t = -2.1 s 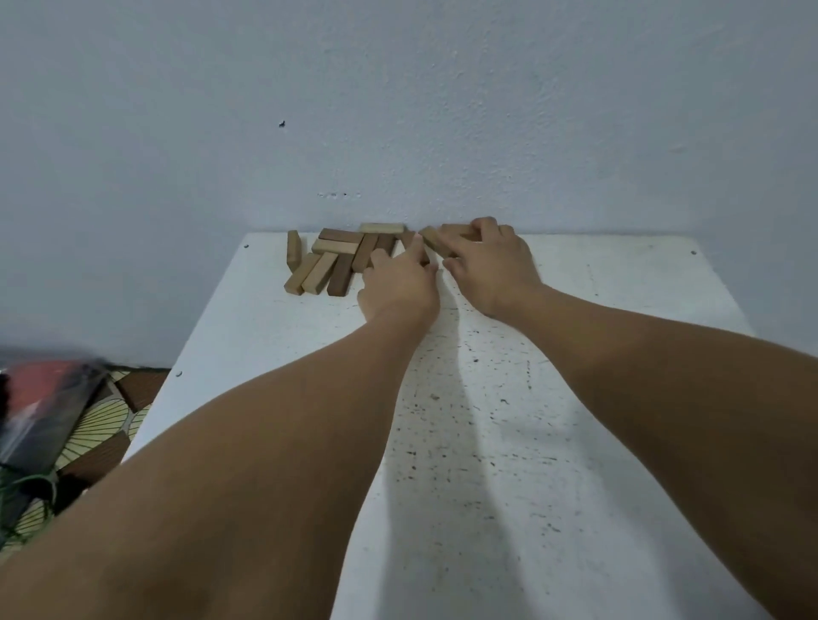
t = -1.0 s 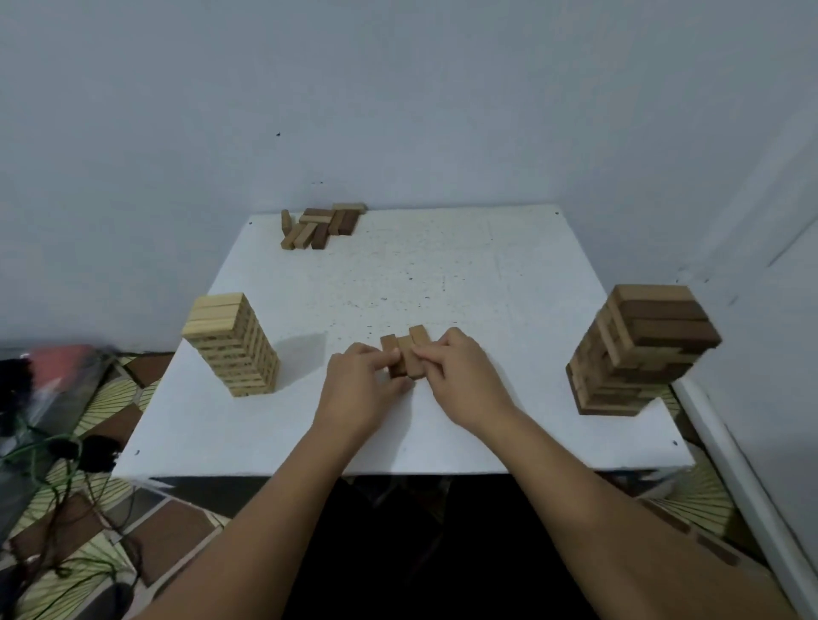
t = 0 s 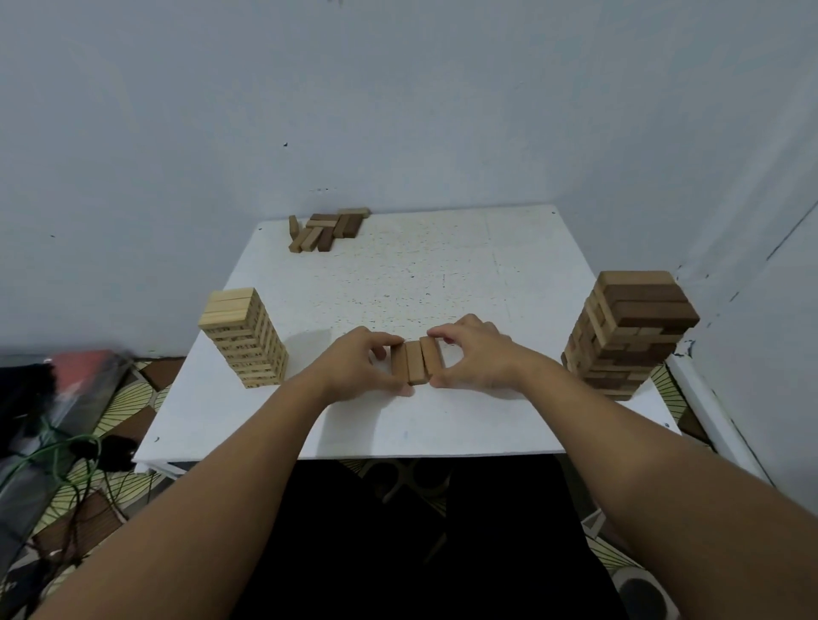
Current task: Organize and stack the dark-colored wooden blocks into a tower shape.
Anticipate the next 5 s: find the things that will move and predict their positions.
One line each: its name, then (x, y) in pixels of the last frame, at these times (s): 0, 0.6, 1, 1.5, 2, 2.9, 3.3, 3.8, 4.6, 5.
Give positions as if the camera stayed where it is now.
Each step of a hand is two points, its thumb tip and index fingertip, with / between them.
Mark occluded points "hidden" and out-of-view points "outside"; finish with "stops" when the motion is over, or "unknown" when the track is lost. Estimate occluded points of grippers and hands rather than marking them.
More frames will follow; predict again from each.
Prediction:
three medium-brown wooden blocks: (417, 360) (418, 363) (418, 363) (418, 367) (418, 365) (410, 304) (526, 255) (649, 281) (648, 290) (648, 290)
left hand: (413, 390)/(404, 340) (411, 393)/(385, 321) (352, 309)/(373, 313) (370, 317)/(389, 316) (411, 398)/(407, 338) (407, 338)/(404, 279) (521, 291)/(517, 226) (644, 309)/(636, 256) (639, 328)/(619, 272) (663, 317)/(607, 249)
right hand: (431, 380)/(427, 329) (434, 345)/(434, 312) (449, 317)/(447, 307) (441, 331)/(447, 315) (427, 395)/(425, 330) (427, 334)/(410, 276) (546, 287)/(528, 217) (667, 310)/(652, 245) (679, 322)/(651, 259) (685, 306)/(659, 244)

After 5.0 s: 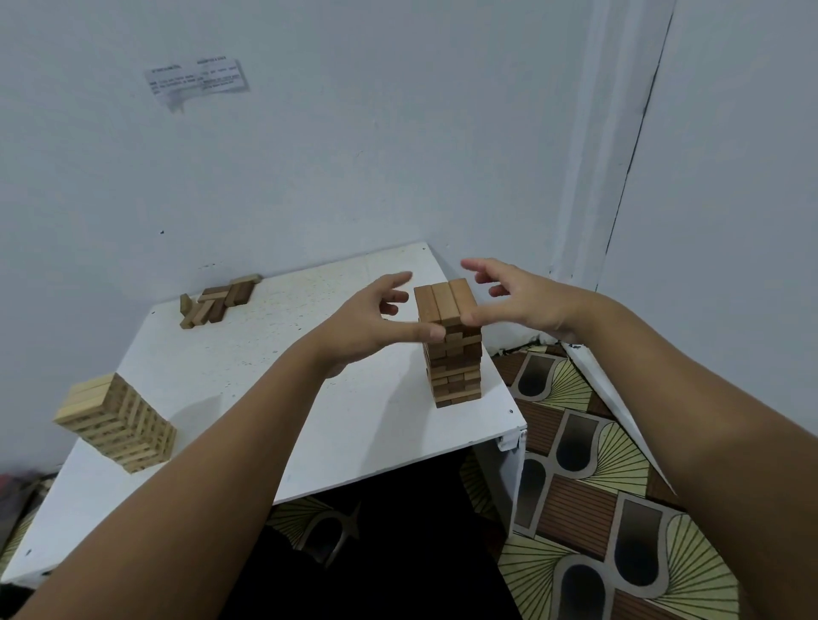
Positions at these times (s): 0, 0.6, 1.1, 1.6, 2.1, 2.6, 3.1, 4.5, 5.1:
three dark-brown wooden blocks: (231, 298) (231, 298) (231, 298) (231, 298) (231, 298) (231, 298) (230, 293) (292, 416) (303, 413)
left hand: (442, 325)/(418, 278) (391, 271)/(456, 289) (397, 279)/(448, 280) (413, 269)/(463, 299) (351, 246)/(339, 243) (160, 295)/(156, 295) (218, 308)/(217, 310) (302, 440)/(287, 412) (298, 440)/(295, 416)
right hand: (461, 313)/(457, 267) (482, 278)/(446, 286) (487, 279)/(459, 280) (470, 284)/(455, 273) (444, 218)/(430, 204) (203, 301)/(213, 289) (234, 304)/(228, 287) (306, 420)/(295, 397) (326, 387)/(321, 368)

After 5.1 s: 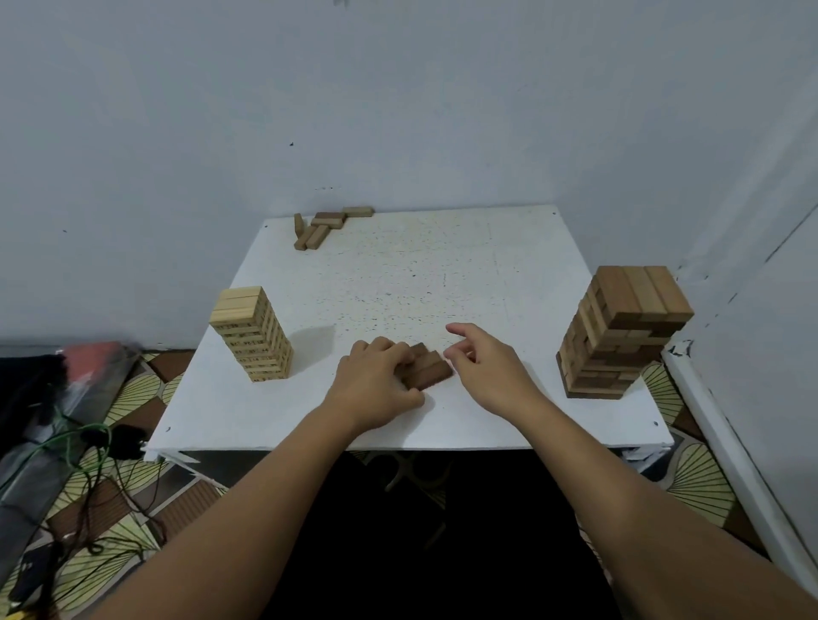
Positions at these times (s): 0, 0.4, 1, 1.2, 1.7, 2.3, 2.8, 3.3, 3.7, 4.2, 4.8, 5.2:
three dark-brown wooden blocks: (424, 367) (424, 368) (426, 368) (424, 367) (423, 369) (413, 316) (510, 247) (636, 266) (652, 279) stops
left hand: (421, 394)/(413, 367) (405, 339)/(394, 321) (398, 347)/(402, 330) (402, 342)/(400, 327) (408, 397)/(403, 340) (393, 342)/(395, 292) (488, 276)/(482, 221) (618, 285)/(610, 240) (633, 300)/(624, 255) (640, 305)/(625, 255) (619, 214)/(591, 230) (652, 230)/(710, 269)
right hand: (454, 347)/(447, 325) (460, 328)/(457, 312) (447, 328)/(445, 318) (447, 331)/(447, 314) (442, 395)/(437, 337) (434, 341)/(426, 287) (536, 274)/(522, 210) (659, 296)/(651, 233) (678, 309)/(662, 245) (672, 311)/(661, 247) (718, 245)/(665, 239) (707, 252)/(663, 259)

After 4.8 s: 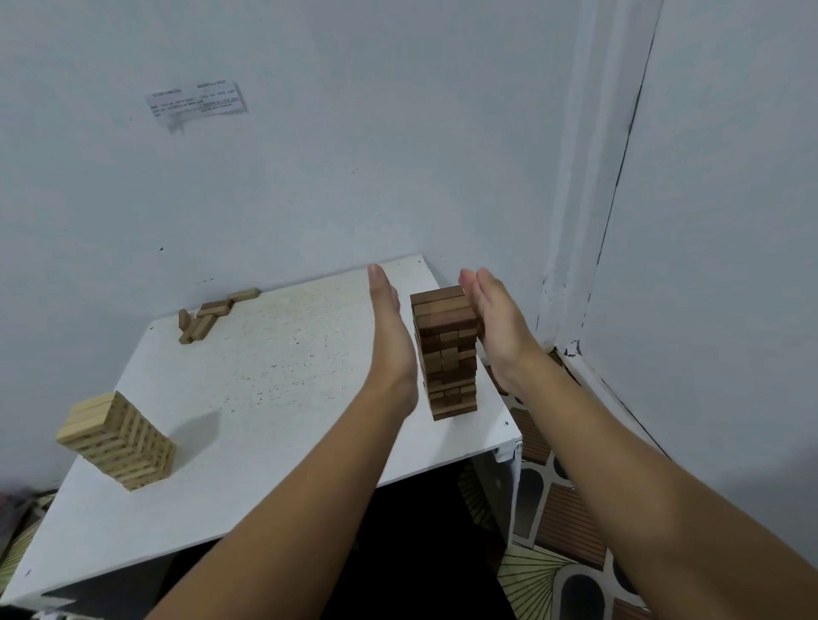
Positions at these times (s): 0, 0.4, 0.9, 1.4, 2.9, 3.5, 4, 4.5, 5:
three tan wooden blocks: (202, 325) (202, 325) (202, 325) (202, 325) (202, 321) (254, 342) (288, 400) (292, 423) (294, 425)
left hand: (379, 266)/(393, 277) (404, 274)/(447, 294) (407, 272)/(472, 290) (401, 271)/(461, 269) (196, 333)/(197, 341) (239, 350)/(243, 354) (279, 413)/(284, 415) (304, 433)/(291, 417) (288, 456)/(277, 397)
right hand: (473, 272)/(454, 273) (472, 278)/(440, 290) (474, 281)/(444, 289) (471, 275)/(442, 278) (228, 323)/(218, 308) (273, 344)/(262, 349) (298, 410)/(303, 412) (319, 412)/(310, 400) (306, 435)/(312, 378)

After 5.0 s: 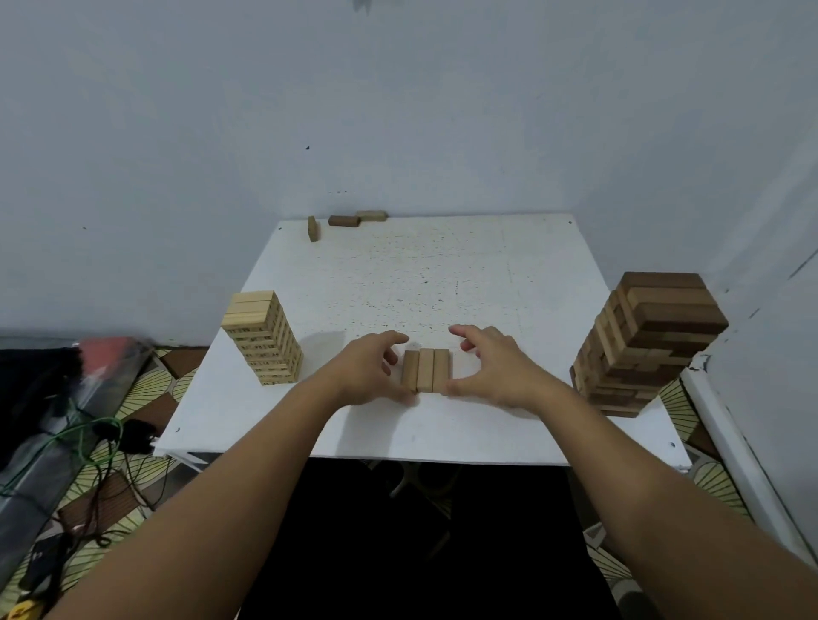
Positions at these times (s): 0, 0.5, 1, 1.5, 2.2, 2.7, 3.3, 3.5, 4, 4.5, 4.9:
three tan wooden blocks: (426, 371) (428, 370) (429, 370) (414, 327) (575, 260) (710, 275) (694, 293) (692, 294) (684, 291) stops
left hand: (417, 401)/(408, 336) (420, 400)/(418, 349) (424, 397)/(423, 349) (412, 355)/(411, 305) (561, 294)/(555, 234) (694, 301)/(680, 243) (686, 322)/(665, 265) (677, 334)/(651, 261) (671, 329)/(654, 276) (619, 235)/(592, 253) (641, 256)/(720, 293)
right hand: (441, 387)/(450, 327) (439, 397)/(437, 345) (435, 393)/(432, 344) (427, 353)/(418, 298) (590, 298)/(569, 219) (721, 308)/(697, 233) (713, 325)/(679, 256) (708, 326)/(686, 248) (695, 327)/(672, 270) (776, 260)/(709, 250) (739, 282)/(667, 286)

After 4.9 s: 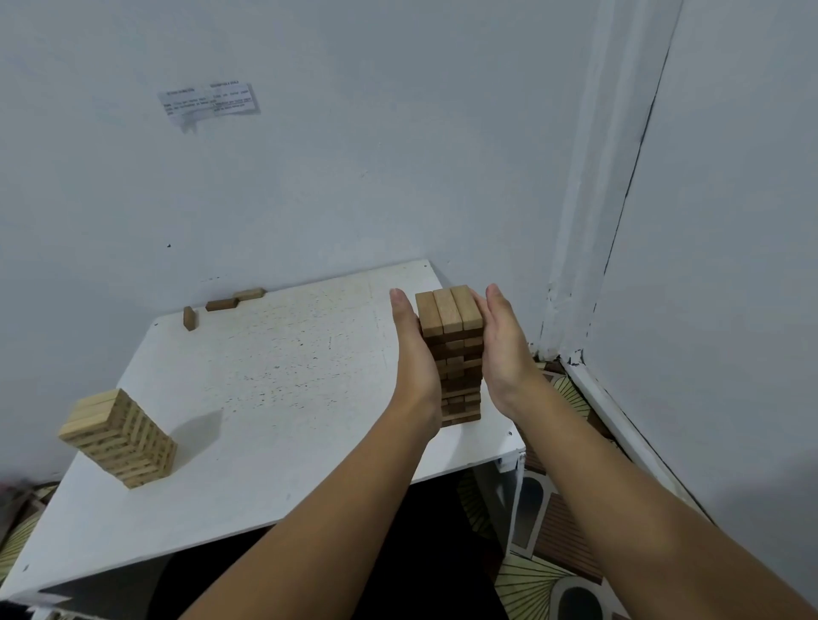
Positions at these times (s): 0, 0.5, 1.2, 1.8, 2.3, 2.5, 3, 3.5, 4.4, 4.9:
single tan wooden block: (189, 318) (189, 318) (189, 318) (189, 318) (189, 318) (189, 318) (187, 317) (184, 315) (194, 319) (259, 361)
pair of brown and tan wooden blocks: (235, 299) (235, 299) (235, 299) (235, 299) (235, 299) (235, 299) (235, 299) (230, 299) (257, 339) (297, 398)
left hand: (397, 292)/(474, 305) (392, 287)/(454, 298) (387, 290)/(415, 289) (402, 287)/(468, 299) (382, 278)/(416, 269) (359, 256)/(354, 255) (182, 307)/(173, 285) (183, 315)/(186, 310) (195, 310)/(188, 320) (250, 351)/(258, 351)
right hand: (488, 294)/(443, 308) (495, 302)/(448, 310) (494, 281)/(456, 281) (484, 288)/(447, 294) (496, 262)/(465, 263) (452, 212)/(438, 210) (215, 301)/(232, 290) (221, 312)/(223, 296) (259, 333)/(257, 334) (294, 406)/(295, 399)

